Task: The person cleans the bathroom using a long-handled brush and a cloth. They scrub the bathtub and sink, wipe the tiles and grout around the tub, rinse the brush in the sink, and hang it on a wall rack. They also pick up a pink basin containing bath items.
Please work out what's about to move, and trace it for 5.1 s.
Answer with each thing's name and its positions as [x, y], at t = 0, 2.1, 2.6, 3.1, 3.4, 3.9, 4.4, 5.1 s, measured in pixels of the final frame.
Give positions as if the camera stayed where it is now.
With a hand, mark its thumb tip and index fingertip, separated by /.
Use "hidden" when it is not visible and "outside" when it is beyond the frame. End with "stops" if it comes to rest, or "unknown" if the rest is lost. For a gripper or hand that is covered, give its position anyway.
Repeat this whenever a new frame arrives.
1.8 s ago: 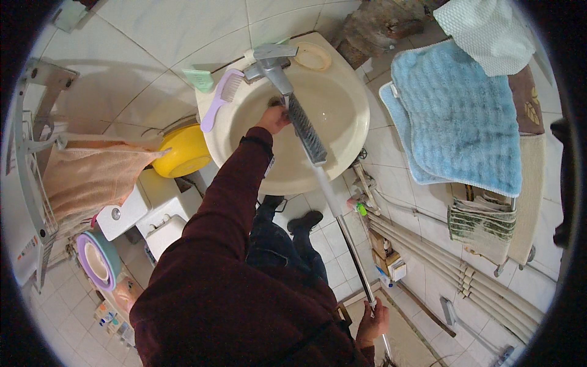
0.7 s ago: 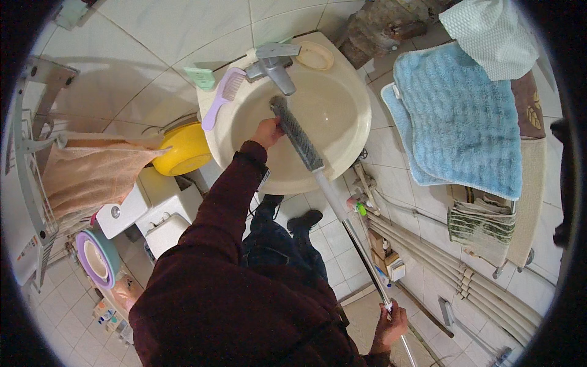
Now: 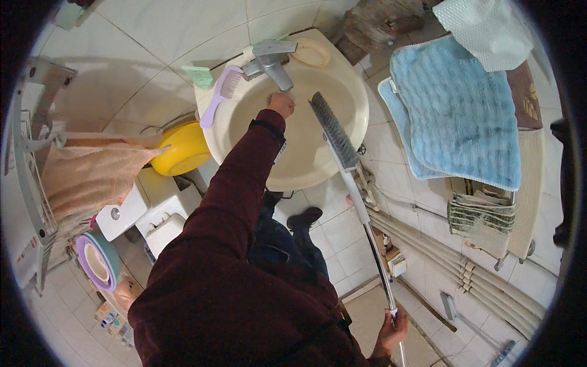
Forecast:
long-handled scrub brush with metal pole: [365, 221] [347, 215] [338, 213] [329, 217] [325, 215] [342, 229] [366, 275] outside
left hand: [287, 105]/[288, 104] [302, 75]/[306, 51] [276, 121]/[274, 125] [284, 120]/[283, 124] [275, 130]/[275, 125] [287, 128]/[291, 133] [342, 145]/[342, 147] [416, 296]/[416, 289]
right hand: [388, 312]/[397, 307] [378, 303]/[389, 299] [366, 305]/[374, 300] [371, 309]/[377, 307] [379, 309]/[382, 309] [391, 318]/[401, 312] [377, 356]/[391, 353] outside

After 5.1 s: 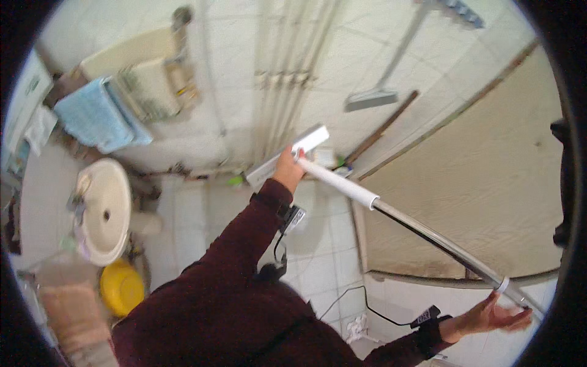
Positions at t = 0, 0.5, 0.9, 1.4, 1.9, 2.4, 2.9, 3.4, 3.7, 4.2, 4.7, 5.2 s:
long-handled scrub brush with metal pole: [376, 203] [464, 101] [461, 77] [449, 60] [446, 54] [443, 52] [444, 49] [465, 23] stops
left hand: [299, 151]/[295, 148] [376, 133]/[379, 143] [394, 35]/[389, 23] outside outside outside outside outside outside outside outside outside
right hand: [506, 287]/[527, 295] [516, 99]/[513, 93] [475, 40]/[472, 44] [458, 27]/[458, 32] [454, 27]/[454, 32] [451, 25]/[452, 30] [452, 30]/[456, 35] [447, 1]/outside [449, 2]/outside outside outside outside

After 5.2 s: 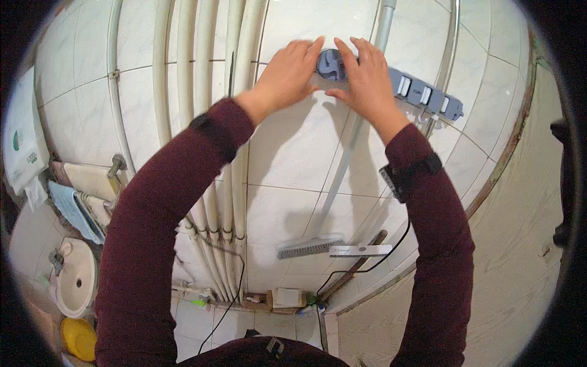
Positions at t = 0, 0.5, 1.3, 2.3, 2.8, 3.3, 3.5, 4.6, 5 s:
left hand: [318, 82]/[322, 45] [218, 279]/[220, 275] outside unknown
right hand: [336, 78]/[342, 45] [245, 288]/[245, 274] [218, 335]/[225, 362] unknown

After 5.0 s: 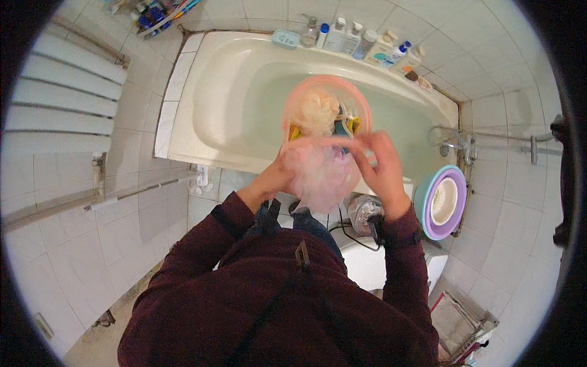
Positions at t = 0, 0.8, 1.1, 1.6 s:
pink basin with bath sponges: [326, 136] [316, 128] [324, 129] [332, 130]
left hand: [302, 171]/[304, 146] [282, 156]/[277, 140] [289, 166]/[289, 150] [288, 174]/[290, 159]
right hand: [349, 157]/[356, 136] [338, 174]/[352, 148] [332, 176]/[349, 141] [325, 134]/[312, 104]

